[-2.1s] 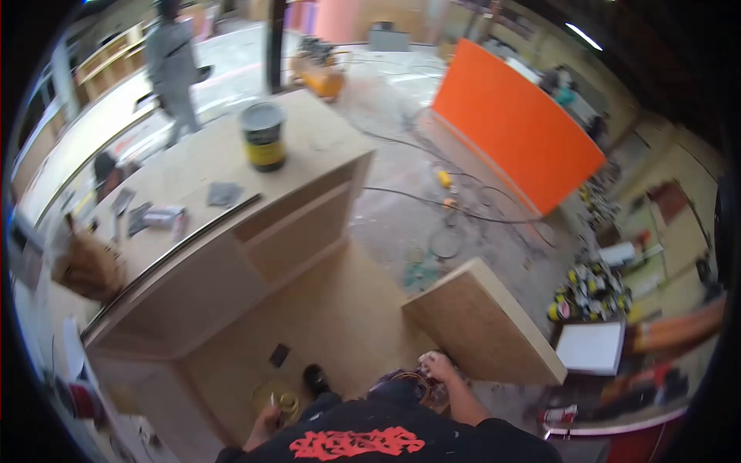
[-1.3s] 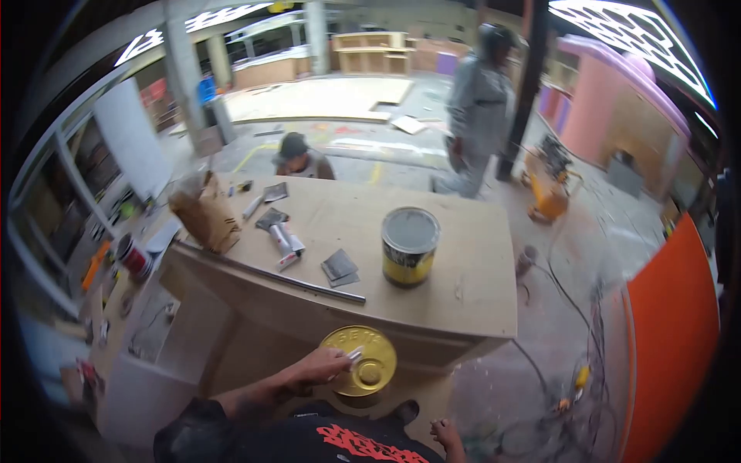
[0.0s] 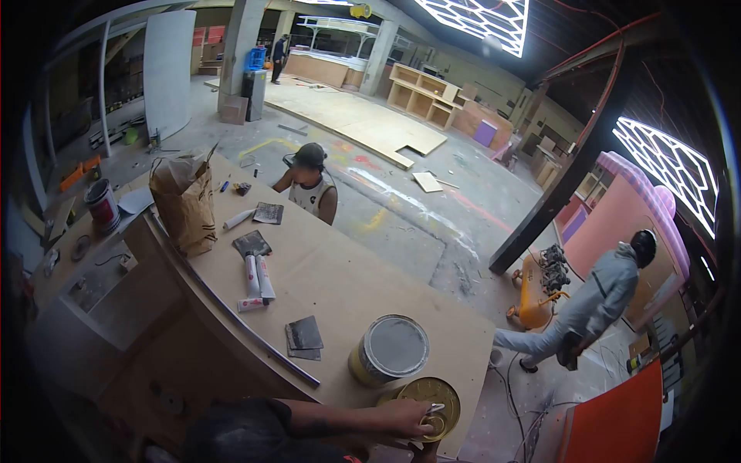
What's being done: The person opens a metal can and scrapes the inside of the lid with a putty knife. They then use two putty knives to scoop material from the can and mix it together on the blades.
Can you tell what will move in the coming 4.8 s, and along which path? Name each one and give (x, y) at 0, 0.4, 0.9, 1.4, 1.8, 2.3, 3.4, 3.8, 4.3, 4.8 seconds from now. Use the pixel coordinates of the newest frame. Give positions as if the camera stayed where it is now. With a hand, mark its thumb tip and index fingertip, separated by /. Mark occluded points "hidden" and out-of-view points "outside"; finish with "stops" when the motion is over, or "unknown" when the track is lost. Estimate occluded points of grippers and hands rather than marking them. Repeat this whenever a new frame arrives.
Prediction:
left hand: (432, 428)/(423, 415) (439, 335)/(422, 313) (456, 393)/(468, 367) (433, 151)/(402, 139) (463, 333)/(462, 325) (431, 431)/(440, 399) (441, 436)/(446, 409) (441, 435)/(448, 412) (448, 424)/(448, 412) (450, 416)/(446, 403)
right hand: (430, 429)/(429, 420) (449, 422)/(456, 410) (446, 424)/(445, 413) (459, 424)/(460, 413) (457, 424)/(454, 413) (450, 415)/(461, 398) stops

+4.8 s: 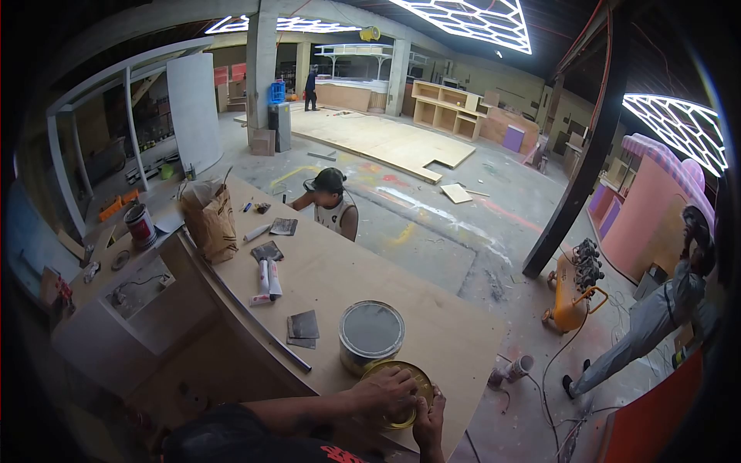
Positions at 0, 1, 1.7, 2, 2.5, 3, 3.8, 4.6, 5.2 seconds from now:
green and yellow can with gold lid: (398, 392) (400, 395) (408, 392) (410, 402) (456, 438) (438, 413) (426, 395) (429, 406) (430, 407)
left hand: (413, 402)/(412, 389) (411, 391)/(393, 394) (421, 387)/(405, 395) (425, 399)/(408, 406) (476, 441)/(460, 441) (456, 412)/(439, 416) (370, 401)/(368, 374) (350, 345)/(348, 311) (301, 344)/(308, 311)
right hand: (422, 400)/(432, 385) (421, 400)/(433, 385) (435, 384)/(429, 371) (444, 399)/(441, 384) (496, 442)/(489, 428) (472, 418)/(469, 403) (467, 395)/(463, 381) (471, 401)/(462, 393) (470, 410)/(473, 407)

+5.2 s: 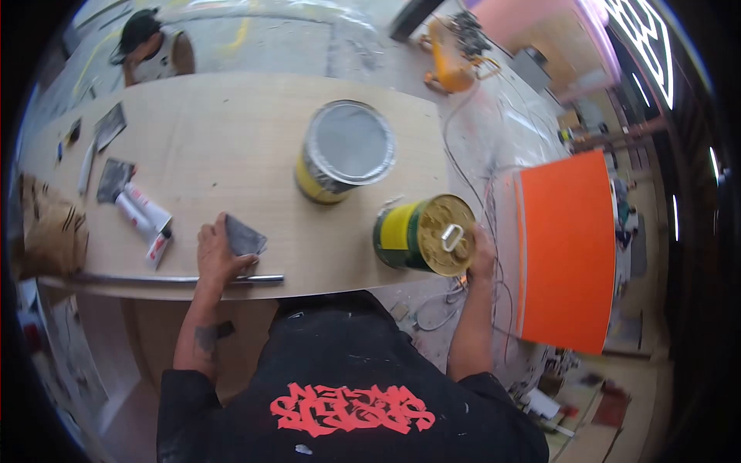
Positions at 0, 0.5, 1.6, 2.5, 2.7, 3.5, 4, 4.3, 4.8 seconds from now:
green and yellow can with gold lid: (427, 235) (445, 235) (455, 230) stops
dark wide putty knife: (243, 236) (237, 240) (420, 247) (443, 266) (434, 254) (465, 247) (471, 248) (465, 242) (456, 241)
gray stained putty knife: (250, 248) hidden (425, 280) hidden hidden hidden hidden hidden hidden
left hand: (250, 260)/(222, 213) (247, 261)/(211, 221) (410, 235)/(419, 232) (440, 249)/(444, 250) (437, 245)/(436, 237) (470, 284)/(471, 260) (471, 283)/(473, 259) (460, 273)/(459, 249) (454, 273)/(453, 258)
right hand: (476, 229)/(471, 222) (475, 227)/(464, 222) (476, 250)/(473, 223) (487, 254)/(473, 235) (474, 250)/(463, 231) (488, 239)/(481, 218) (492, 241)/(488, 219) (495, 237)/(497, 218) (490, 243)/(491, 233)

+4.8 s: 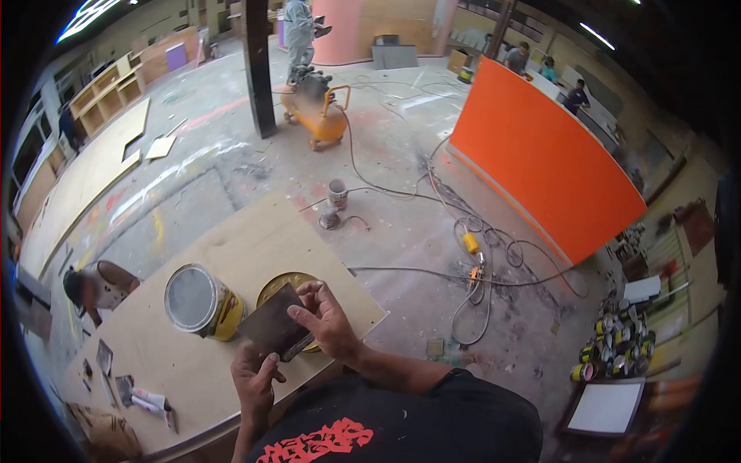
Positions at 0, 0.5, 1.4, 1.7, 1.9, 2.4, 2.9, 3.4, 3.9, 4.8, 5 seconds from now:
dark wide putty knife: (276, 323) (290, 319) (283, 324) (307, 288) (321, 282) hidden hidden hidden hidden (308, 328) (285, 351)
gray stained putty knife: hidden hidden hidden (264, 333) (260, 341) (271, 340) (267, 345) (285, 326) (268, 336) (280, 335) (264, 358)
left hand: (274, 355)/(267, 343) (282, 350)/(270, 338) (281, 349)/(277, 342) (252, 344)/(261, 342) (238, 341)/(250, 341) (244, 339)/(230, 321) (241, 343)/(228, 327) (273, 347)/(271, 345) (267, 348)/(274, 351) (274, 342)/(282, 343) (247, 364)/(266, 369)
right hand: (295, 307)/(297, 294) (306, 312)/(320, 294) (295, 313)/(316, 313) (327, 275)/(327, 276) (332, 265)/(325, 255) (288, 319)/(274, 296) (280, 329)/(270, 301) (285, 320)/(283, 296) (282, 323)/(277, 296) (308, 331)/(291, 329) (285, 352)/(268, 353)

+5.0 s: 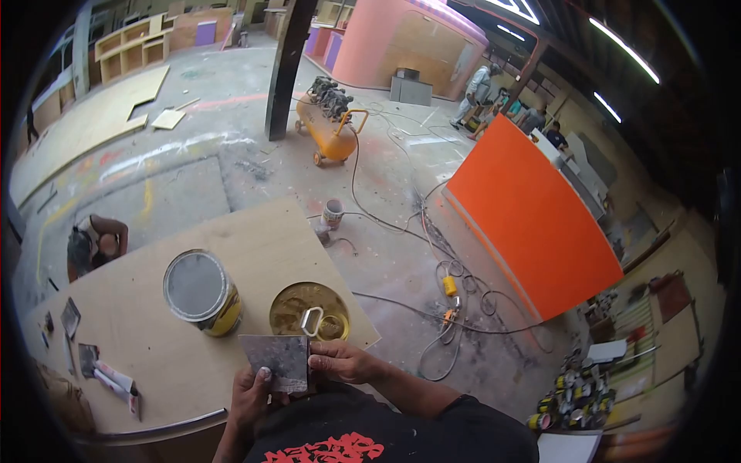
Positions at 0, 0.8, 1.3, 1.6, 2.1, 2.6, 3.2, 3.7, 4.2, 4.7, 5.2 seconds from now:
dark wide putty knife: (309, 358) (236, 396) (253, 380) (264, 369) (282, 351) (365, 315) (359, 357) (378, 338) (403, 286) (359, 288) (360, 285)
gray stained putty knife: (276, 362) (232, 381) (238, 391) (262, 383) (248, 354) (221, 364) stops
left hand: (264, 367)/(280, 374) (202, 382)/(216, 392) (210, 399)/(224, 406) (237, 393)/(249, 397) (236, 367)/(248, 376) (216, 373)/(205, 366) (345, 361)/(342, 352) (367, 333)/(371, 332) (294, 318)/(282, 303) (285, 316)/(265, 296) (284, 316)/(270, 299)
right hand: (311, 359)/(287, 358) (234, 397)/(223, 389) (248, 399)/(239, 395) (272, 386)/(258, 378) (295, 351)/(287, 343) (371, 326)/(390, 299) (400, 375)/(360, 376) (388, 358)/(381, 358) (381, 317)/(376, 312) (354, 306)/(357, 300) (356, 306)/(363, 300)

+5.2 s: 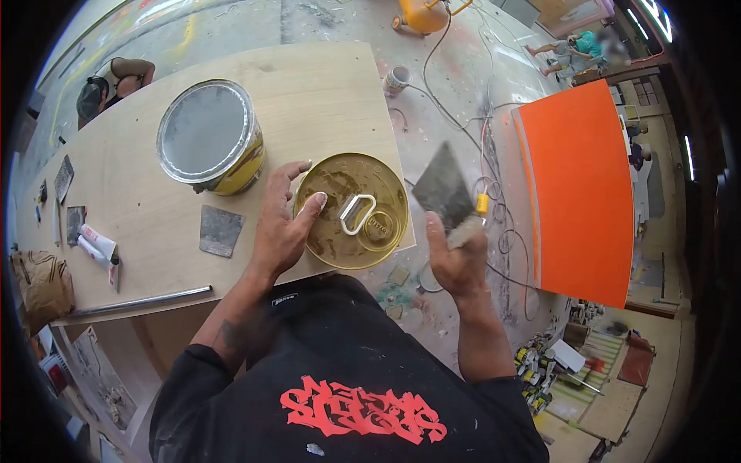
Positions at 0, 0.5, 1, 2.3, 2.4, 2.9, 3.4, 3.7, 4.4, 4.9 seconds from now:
dark wide putty knife: (446, 192) (479, 206) (490, 217) (433, 191) (442, 184) (458, 178) (433, 179) (449, 167) (435, 171) (469, 173)
left hand: (320, 198)/(308, 167) (322, 198)/(311, 170) (324, 199)/(312, 170) (325, 199)/(311, 168) (324, 198)/(311, 167) (412, 218)/(391, 211) (341, 159)/(331, 139) (339, 173)/(337, 152) stops
right hand: (430, 220)/(440, 213) (442, 228)/(450, 211) (441, 220)/(443, 211) (442, 201)/(445, 192) (451, 197)/(451, 189) (474, 193)/(471, 167) (439, 172)/(440, 147) (450, 167)/(452, 135) (446, 173)/(449, 141) (448, 175)/(455, 146)

